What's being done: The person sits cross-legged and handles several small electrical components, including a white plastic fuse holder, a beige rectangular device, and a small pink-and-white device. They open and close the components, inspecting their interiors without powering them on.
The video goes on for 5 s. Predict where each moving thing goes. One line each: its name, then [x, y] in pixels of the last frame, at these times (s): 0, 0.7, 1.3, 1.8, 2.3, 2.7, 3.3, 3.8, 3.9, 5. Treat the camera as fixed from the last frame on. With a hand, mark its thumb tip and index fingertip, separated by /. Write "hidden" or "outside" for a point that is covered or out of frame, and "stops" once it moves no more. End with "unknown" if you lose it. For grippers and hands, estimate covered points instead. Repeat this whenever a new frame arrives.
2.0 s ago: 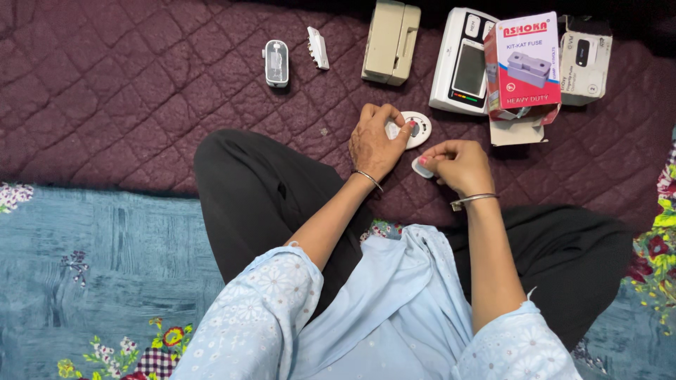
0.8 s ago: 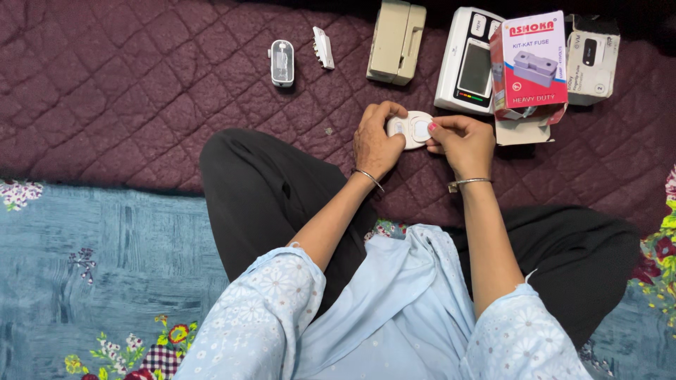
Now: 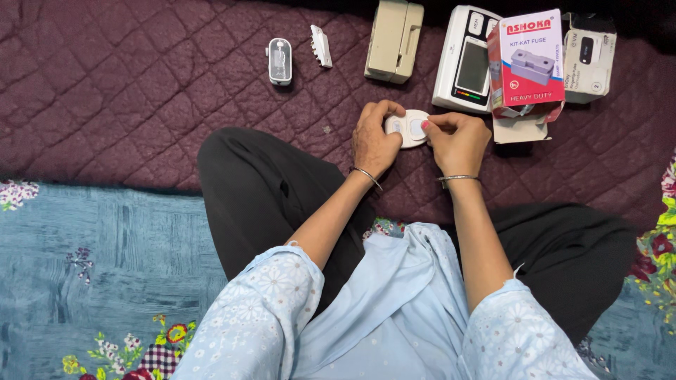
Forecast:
white and pink oval glucose meter: [408, 128] [407, 129] [407, 129] [407, 129] [408, 131] [415, 128] [419, 122] [420, 119] [421, 120] [419, 137]
left hand: [392, 134]/[399, 114] [388, 133]/[400, 115] [388, 133]/[400, 115] [390, 134]/[399, 115] [403, 140]/[396, 114] [394, 134]/[401, 121] [406, 134]/[405, 105] [417, 131]/[405, 104] [417, 130]/[405, 104] [417, 153]/[421, 113]
right hand: [426, 121]/[432, 118] [424, 124]/[432, 122] [423, 124]/[432, 122] [423, 126]/[433, 123] [422, 129]/[431, 122] [445, 112]/[428, 123] [430, 134]/[433, 116] [431, 130]/[433, 119] [430, 128]/[432, 120] [428, 146]/[435, 116]

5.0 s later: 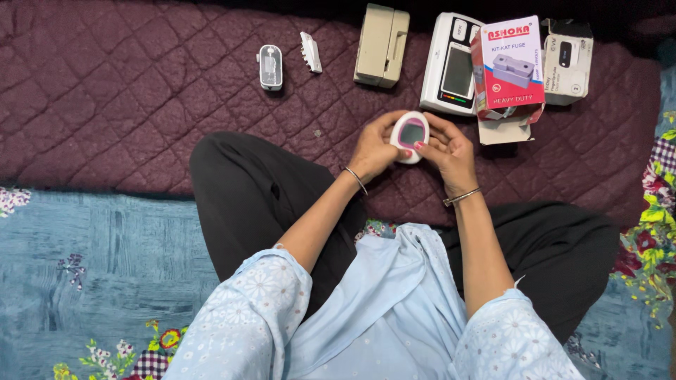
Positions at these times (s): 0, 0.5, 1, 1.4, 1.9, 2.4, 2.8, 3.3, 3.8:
left hand: [409, 153]/[412, 114] [408, 160]/[414, 99] [408, 161]/[412, 101] [407, 162]/[413, 102] [407, 163]/[407, 101] [407, 160]/[403, 100] [406, 162]/[403, 104] [405, 164]/[407, 107] [407, 165]/[410, 109]

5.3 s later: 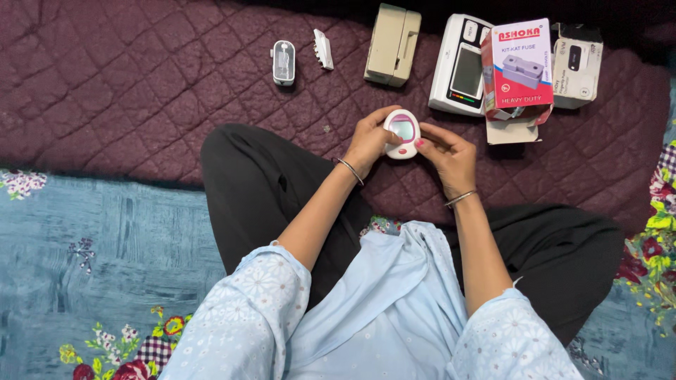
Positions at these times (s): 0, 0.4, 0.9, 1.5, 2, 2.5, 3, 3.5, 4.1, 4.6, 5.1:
white and pink oval glucose meter: [401, 134] [370, 123] [324, 91] [271, 73] [276, 69] [274, 71] [275, 56] [276, 56] [286, 58] stops
grey and white fingertip pulse oximeter: [283, 62] [283, 62] [283, 62] [283, 62] [283, 62] [277, 53] [264, 43] [260, 41] [260, 53] stops
left hand: [396, 139]/[401, 109] [370, 125]/[371, 102] [326, 108]/[323, 57] [277, 100]/[264, 40] [260, 81]/[260, 70] [254, 76]/[269, 22] [267, 71]/[263, 32] [278, 81]/[267, 33] [305, 93]/[310, 50] [357, 100]/[341, 55] [376, 82]/[348, 36]
right hand: [418, 143]/[423, 125] [384, 136]/[389, 110] [325, 126]/[337, 78] [284, 105]/[294, 60] [289, 99]/[297, 62] [285, 100]/[292, 75] [284, 90]/[293, 65] [286, 93]/[298, 63] [316, 98]/[323, 82] [364, 97]/[363, 92] [393, 84]/[400, 79]

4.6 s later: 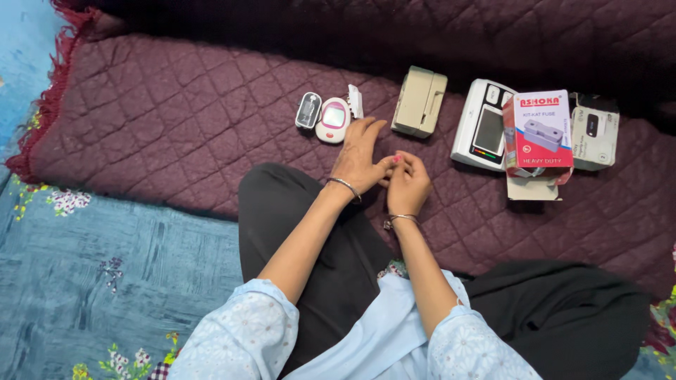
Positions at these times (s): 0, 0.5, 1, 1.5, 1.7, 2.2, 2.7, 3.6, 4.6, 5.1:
beige ceramic fuse base: [413, 100] [413, 100] [411, 100] [408, 111] [406, 128] [402, 172] [405, 175] [414, 190] [412, 197] [412, 198]
beige fuse carrier with copper prongs: [434, 104] [434, 104] [431, 104] [429, 115] [426, 132] [423, 175] [426, 181] [433, 195] [425, 205] [426, 207]
left hand: [393, 160]/[380, 121] [410, 145]/[387, 105] [410, 142]/[395, 100] [403, 136]/[393, 121] [393, 134]/[386, 140] [390, 136]/[382, 150] [414, 155]/[398, 156] [442, 169]/[411, 163] [415, 151]/[411, 167] [415, 152]/[413, 169]
right hand: [398, 157]/[397, 153] [426, 148]/[431, 143] [426, 129]/[429, 122] [425, 140]/[424, 141] [429, 153]/[424, 156] [439, 178]/[427, 198] [428, 178]/[438, 169] [436, 189]/[436, 171] [429, 205]/[430, 185] [431, 208]/[432, 188]

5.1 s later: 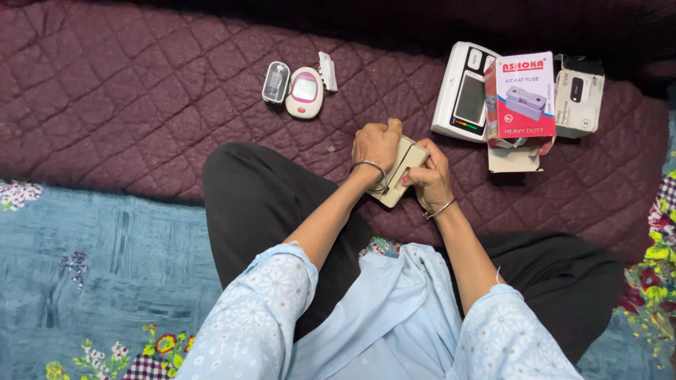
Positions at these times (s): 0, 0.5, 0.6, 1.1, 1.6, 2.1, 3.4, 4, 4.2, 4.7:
beige ceramic fuse base: [392, 167] [386, 167] [387, 169] [402, 160] [397, 158] [398, 157] [400, 163] [403, 162] [405, 163] [410, 167]
beige fuse carrier with copper prongs: [406, 175] [400, 173] [402, 174] [423, 168] [418, 165] [416, 165] [419, 173] [424, 170] [426, 171] [429, 178]
left hand: [395, 118]/[392, 136] [391, 110]/[384, 139] [395, 111]/[386, 139] [407, 188]/[400, 128] [405, 178]/[394, 126] [409, 177]/[399, 122] [405, 183]/[408, 134] [411, 185]/[403, 129] [412, 183]/[401, 134] [415, 188]/[413, 154]
right hand: [411, 177]/[412, 156] [405, 181]/[413, 166] [402, 184]/[409, 169] [426, 172]/[420, 162] [419, 170]/[426, 147] [417, 175]/[430, 144] [428, 178]/[432, 152] [420, 175]/[415, 167] stops

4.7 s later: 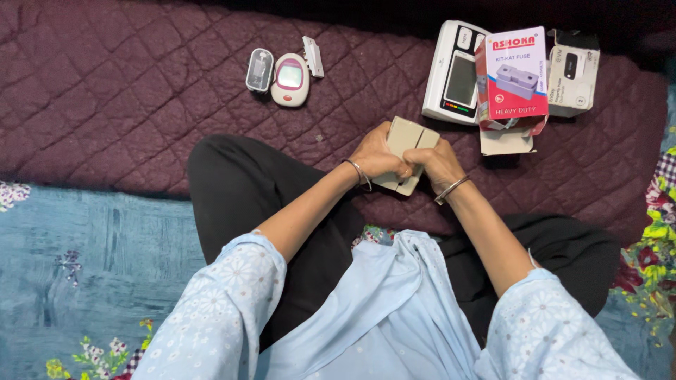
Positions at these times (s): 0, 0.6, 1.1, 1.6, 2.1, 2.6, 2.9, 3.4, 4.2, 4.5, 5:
beige ceramic fuse base: [399, 150] [396, 151] [394, 127] [393, 124] [386, 116] [382, 115] [381, 117] [379, 117] [381, 117] [380, 118] [374, 120]
beige fuse carrier with copper prongs: [419, 160] [422, 149] [408, 134] [406, 131] [451, 166] [431, 154] [410, 144] [404, 134] [402, 132] [403, 131] [411, 131]
left hand: [405, 172]/[402, 136] [411, 115]/[394, 124] [406, 55]/[388, 88] [406, 73]/[388, 86] [396, 57]/[368, 75] [389, 60]/[368, 80] [388, 60]/[371, 85] [393, 56]/[377, 92] [400, 53]/[385, 102] [397, 67]/[388, 103] [373, 81]/[386, 95]
right hand: [410, 158]/[404, 150] [424, 139]/[412, 147] [403, 138]/[403, 124] [405, 134]/[402, 122] [453, 170]/[449, 137] [433, 158]/[427, 133] [412, 147]/[408, 128] [406, 137]/[403, 122] [407, 133]/[406, 126] [409, 132]/[409, 127] [425, 123]/[409, 117]

